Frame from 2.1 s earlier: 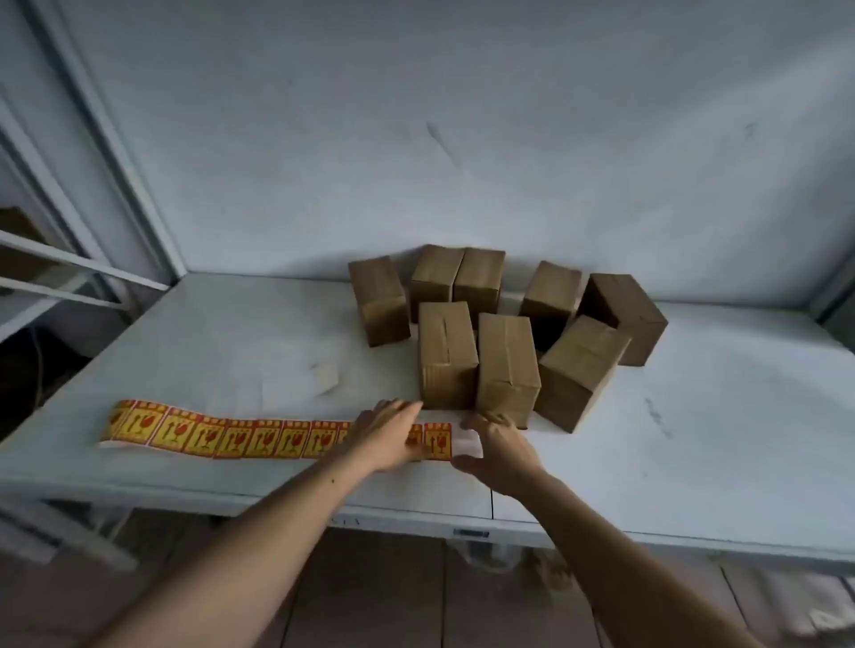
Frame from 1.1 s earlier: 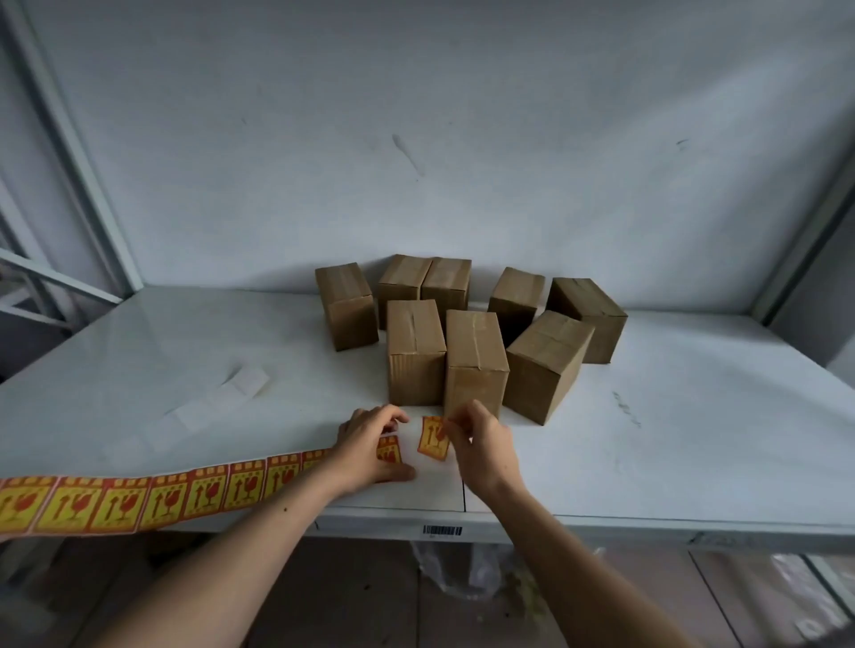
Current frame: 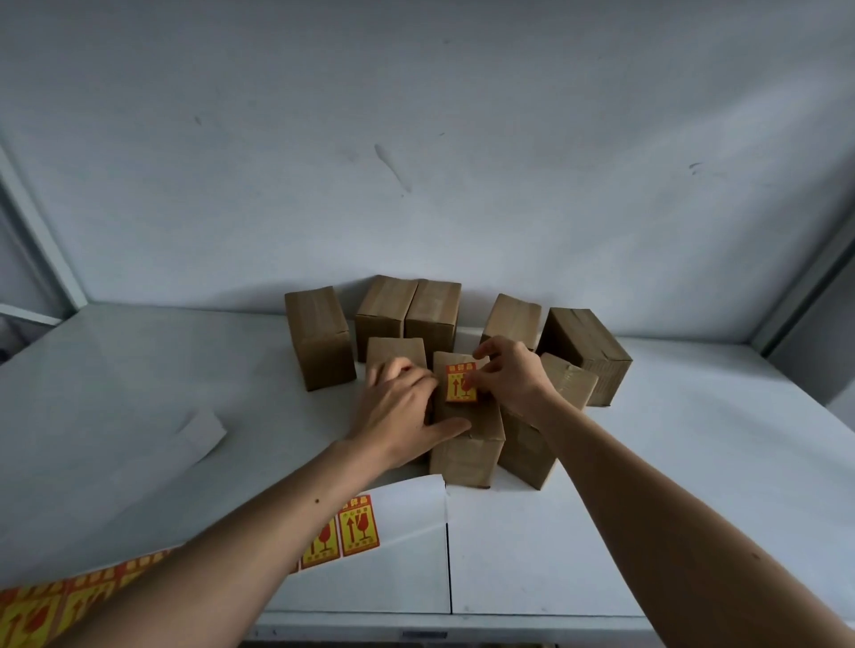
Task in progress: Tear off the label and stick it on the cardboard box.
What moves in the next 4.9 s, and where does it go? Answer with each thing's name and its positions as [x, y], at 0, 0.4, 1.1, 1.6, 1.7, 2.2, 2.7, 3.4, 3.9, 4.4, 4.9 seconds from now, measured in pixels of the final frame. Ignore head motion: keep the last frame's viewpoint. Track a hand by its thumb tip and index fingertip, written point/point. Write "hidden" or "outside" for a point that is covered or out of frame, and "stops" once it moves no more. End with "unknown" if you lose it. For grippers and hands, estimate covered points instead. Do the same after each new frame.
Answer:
strip of yellow and red fragile labels: [318, 538] [318, 538] [318, 538] [318, 538] [318, 538] [318, 538] [109, 615] [99, 595] [235, 551] stops
yellow and red fragile label: [357, 525] [357, 525] [357, 525] [357, 525] [357, 525] [357, 525] [356, 523] [367, 499] [393, 360] stops
yellow and red fragile label: [318, 541] [318, 541] [318, 541] [318, 541] [318, 541] [318, 541] [317, 533] [315, 523] stops
left hand: [471, 418]/[440, 376] [470, 420]/[441, 376] [467, 420]/[441, 380] [453, 430]/[439, 375] [445, 435]/[436, 377] [412, 436]/[392, 373] [349, 528]/[339, 498] [344, 517]/[342, 480] [392, 406]/[366, 342] [393, 405]/[366, 348] [396, 406]/[368, 349]
right hand: [469, 373]/[477, 351] [468, 370]/[472, 346] [452, 376]/[448, 368] [459, 406]/[454, 383] [466, 410]/[462, 384] [465, 443]/[472, 429] [368, 505]/[374, 503] [376, 476]/[380, 469] [400, 351]/[406, 329] stops

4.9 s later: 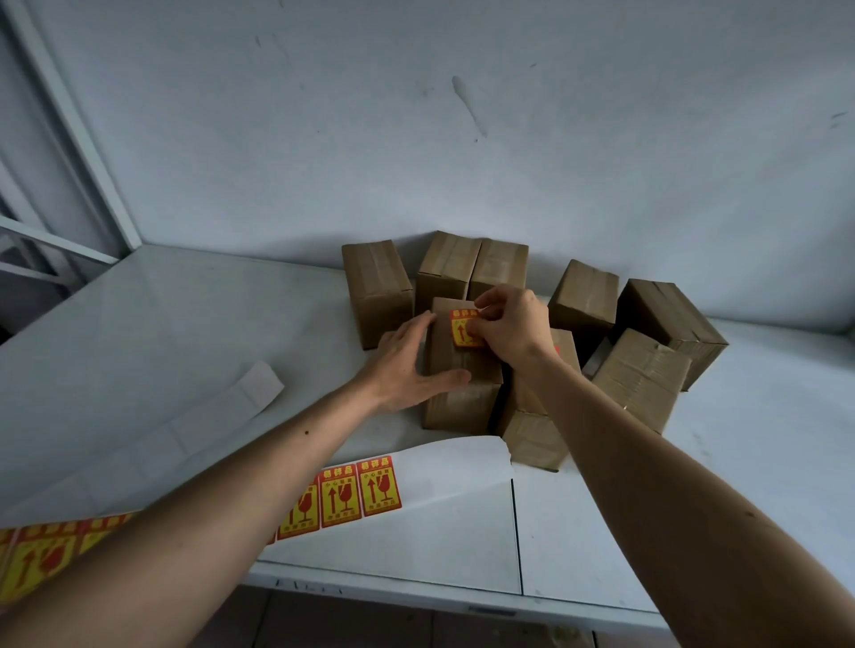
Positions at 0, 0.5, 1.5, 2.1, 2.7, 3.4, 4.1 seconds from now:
strip of yellow and red fragile labels: [302, 508] [302, 508] [302, 508] [139, 559] [250, 540] [268, 519] [336, 539]
yellow and red fragile label: [378, 485] [378, 485] [378, 485] [374, 515] [386, 504] [401, 478] [515, 405]
yellow and red fragile label: [339, 496] [339, 496] [339, 496] [333, 524] [344, 513] [361, 488] [365, 487]
yellow and red fragile label: [301, 509] [301, 509] [301, 509] [289, 537] [300, 520] [319, 494] [327, 498]
left hand: [469, 375]/[434, 311] [469, 342]/[436, 311] [454, 337]/[446, 320] [366, 506]/[369, 468] [372, 494]/[370, 478] [386, 470]/[382, 439] [447, 396]/[426, 383]
right hand: [472, 317]/[480, 298] [468, 316]/[479, 297] [468, 340]/[472, 330] [399, 471]/[400, 446] [398, 480]/[406, 456] [404, 464]/[411, 449] [530, 395]/[536, 388]

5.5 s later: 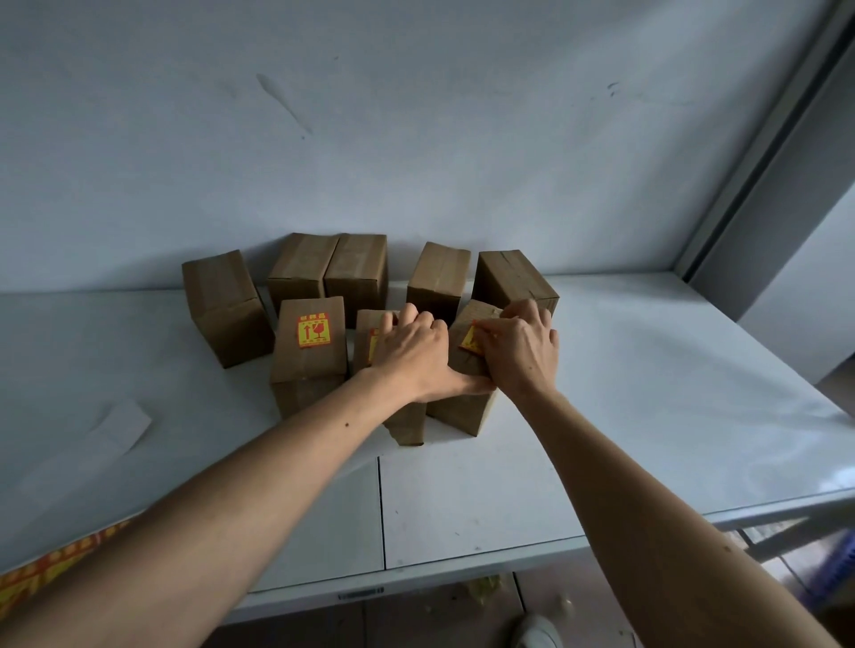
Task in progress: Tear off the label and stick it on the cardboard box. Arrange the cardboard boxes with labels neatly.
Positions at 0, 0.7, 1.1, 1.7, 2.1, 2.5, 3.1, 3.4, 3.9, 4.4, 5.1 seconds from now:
small cardboard box: [397, 398] [397, 398] [390, 392] [546, 438] [549, 464] [549, 464] [575, 444] [660, 438] [658, 352] [642, 318] [635, 320]
small cardboard box: [310, 355] [313, 363] [325, 368] [460, 402] [464, 393] [464, 393] [496, 410] [581, 403] [609, 323] [592, 305] [584, 298]
small cardboard box: [470, 367] [469, 366] [463, 371] [614, 419] [619, 431] [619, 431] [657, 435] [743, 432] [733, 355] [706, 321] [696, 330]
small cardboard box: [516, 281] [516, 281] [516, 281] [516, 281] [516, 281] [516, 281] [516, 281] [516, 281] [516, 281] [516, 281] [496, 286]
yellow and red fragile label: [374, 345] [374, 345] [390, 355] [537, 399] [549, 402] [560, 405] [578, 410] [667, 405] [670, 324] [653, 295] [637, 293]
yellow and red fragile label: [314, 330] [313, 330] [329, 335] [466, 367] [474, 368] [474, 368] [501, 375] [588, 367] [616, 297] [601, 279] [587, 277]
yellow and red fragile label: [472, 339] [476, 336] [463, 344] [619, 394] [627, 392] [641, 398] [661, 407] [750, 406] [742, 336] [711, 303] [703, 304]
left hand: [495, 381]/[437, 336] [342, 366]/[263, 295] [358, 422]/[335, 361] [502, 447]/[464, 399] [577, 415]/[561, 355] [587, 434]/[567, 368] [521, 479]/[478, 351] [613, 472]/[563, 348] [625, 372]/[600, 309] [579, 325]/[558, 258] [452, 321]/[445, 262]
right hand: [479, 325]/[478, 319] [442, 408]/[494, 323] [445, 417]/[480, 350] [580, 486]/[631, 399] [619, 400]/[624, 359] [594, 406]/[597, 369] [588, 495]/[655, 404] [655, 484]/[753, 407] [654, 385]/[743, 337] [628, 338]/[695, 289] [492, 297]/[506, 275]

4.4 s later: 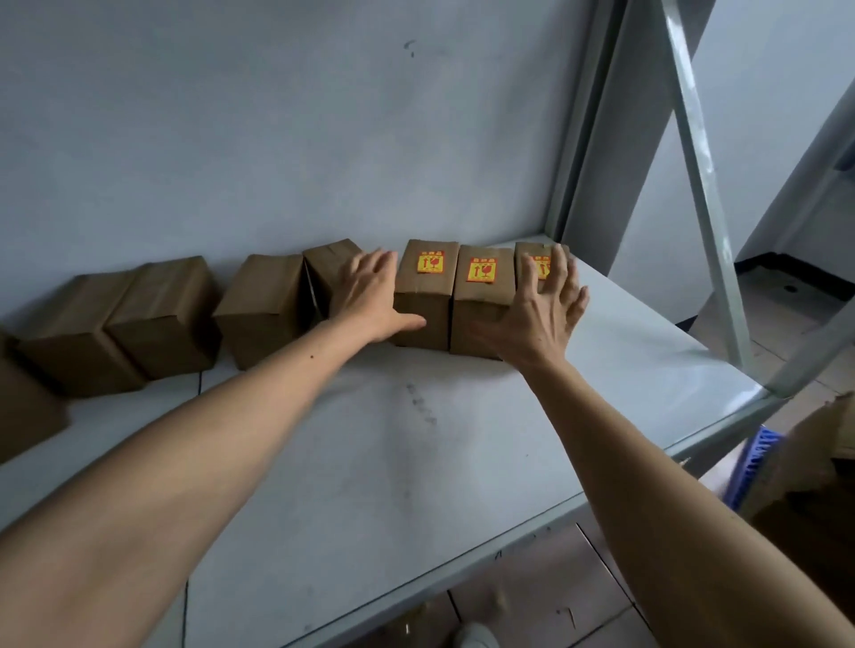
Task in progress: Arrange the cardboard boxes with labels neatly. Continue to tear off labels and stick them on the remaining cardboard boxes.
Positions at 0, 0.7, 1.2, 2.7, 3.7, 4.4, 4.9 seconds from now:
small cardboard box: [482, 297] [444, 302] stops
small cardboard box: [426, 294] [394, 290] stops
small cardboard box: [263, 307] [268, 310] [266, 320] [248, 434] stops
small cardboard box: [331, 271] [333, 291] [328, 298] [321, 422] [333, 400] stops
yellow and red fragile label: hidden hidden hidden hidden [157, 496] [133, 389] [31, 287]
yellow and red fragile label: hidden hidden hidden hidden [130, 555] [73, 430] outside
left hand: [423, 317]/[388, 247] [284, 343]/[266, 275] [276, 339]/[260, 283] [117, 572]/[104, 534] [136, 493]/[163, 469] outside/[118, 415] outside
right hand: [476, 320]/[530, 254] [328, 304]/[344, 275] [313, 314]/[317, 283] [264, 406]/[229, 348] [260, 308]/[287, 274] [307, 271]/[341, 255] [290, 239]/[329, 227]

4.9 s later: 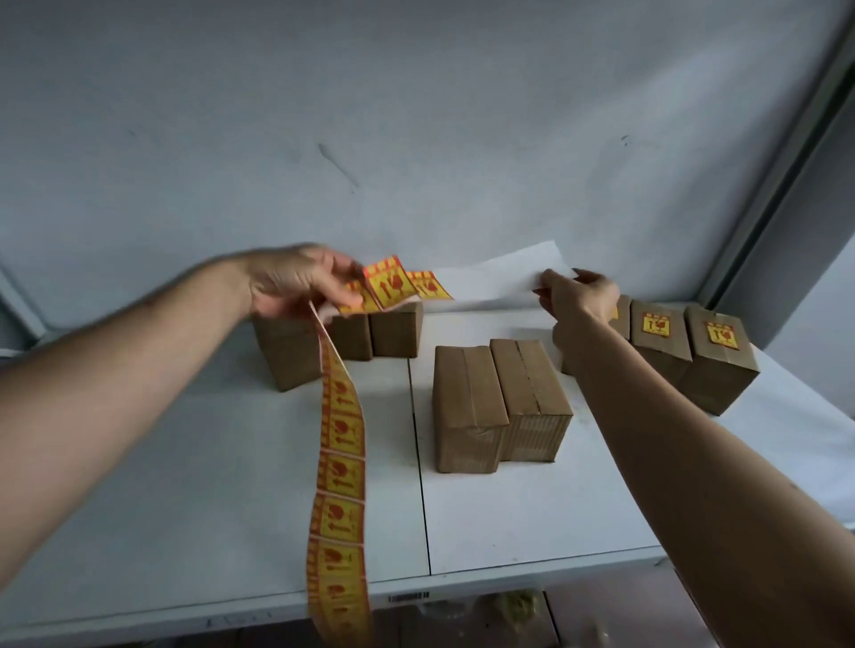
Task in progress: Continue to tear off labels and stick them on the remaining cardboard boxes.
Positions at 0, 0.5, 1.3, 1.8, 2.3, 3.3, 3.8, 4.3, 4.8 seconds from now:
strip of yellow and red fragile labels: [342, 428] [268, 239] [337, 356] [372, 394] [382, 398] [369, 400] [352, 417] [347, 432] [342, 432]
small cardboard box: [530, 399] [530, 399] [530, 399] [530, 399] [530, 399] [521, 373] [515, 328] stops
yellow and red fragile label: [427, 285] [434, 119] [465, 291] [528, 364] [529, 364] [518, 344] [517, 330] [516, 316] [516, 316]
yellow and red fragile label: [389, 282] [400, 105] [411, 316] [438, 347] [440, 358] [406, 330] [419, 342] [428, 341] [426, 334]
left hand: [360, 316]/[382, 298] [368, 118]/[390, 105] [416, 318]/[427, 301] [428, 332]/[456, 329] [463, 343]/[452, 336] [435, 317]/[415, 308] [426, 354]/[435, 324] [407, 366]/[445, 323] [398, 355]/[429, 316]
right hand: [545, 277]/[566, 272] [530, 198]/[556, 195] [467, 289]/[469, 302] [524, 358]/[529, 357] [525, 357]/[533, 347] [502, 371]/[512, 336] [469, 326]/[468, 315] [437, 325]/[439, 323] [429, 351]/[431, 353]

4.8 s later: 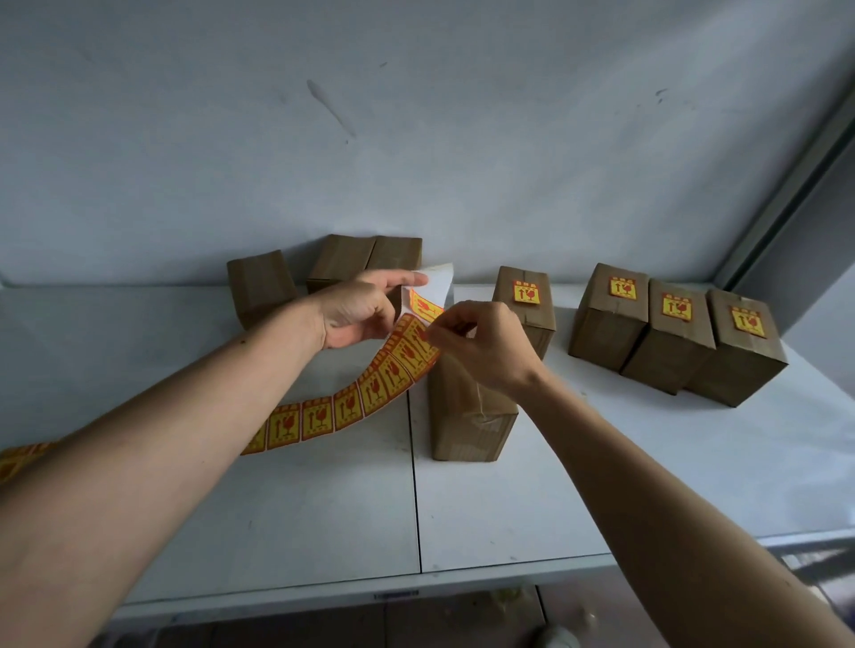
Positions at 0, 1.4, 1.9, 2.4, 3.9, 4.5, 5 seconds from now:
strip of yellow and red fragile labels: [327, 414] [378, 407] [383, 404] [339, 414] [247, 451] [244, 453] [240, 460]
small cardboard box: [472, 401] [472, 401] [472, 401] [468, 380] [477, 288] stops
small cardboard box: [395, 255] [395, 255] [395, 255] [395, 255] [394, 282] [398, 344] [417, 410]
yellow and red fragile label: [425, 309] [473, 354] [465, 363] [472, 349] [480, 268] stops
left hand: [393, 331]/[429, 289] [466, 338]/[421, 300] [464, 340]/[416, 303] [401, 313]/[390, 291] [298, 398]/[323, 387] [306, 390]/[330, 357] [300, 377]/[329, 330]
right hand: [429, 328]/[430, 331] [476, 349]/[494, 352] [475, 353]/[467, 337] [463, 411]/[468, 336] [375, 283]/[397, 269] [394, 345]/[423, 312] [393, 394]/[429, 378]

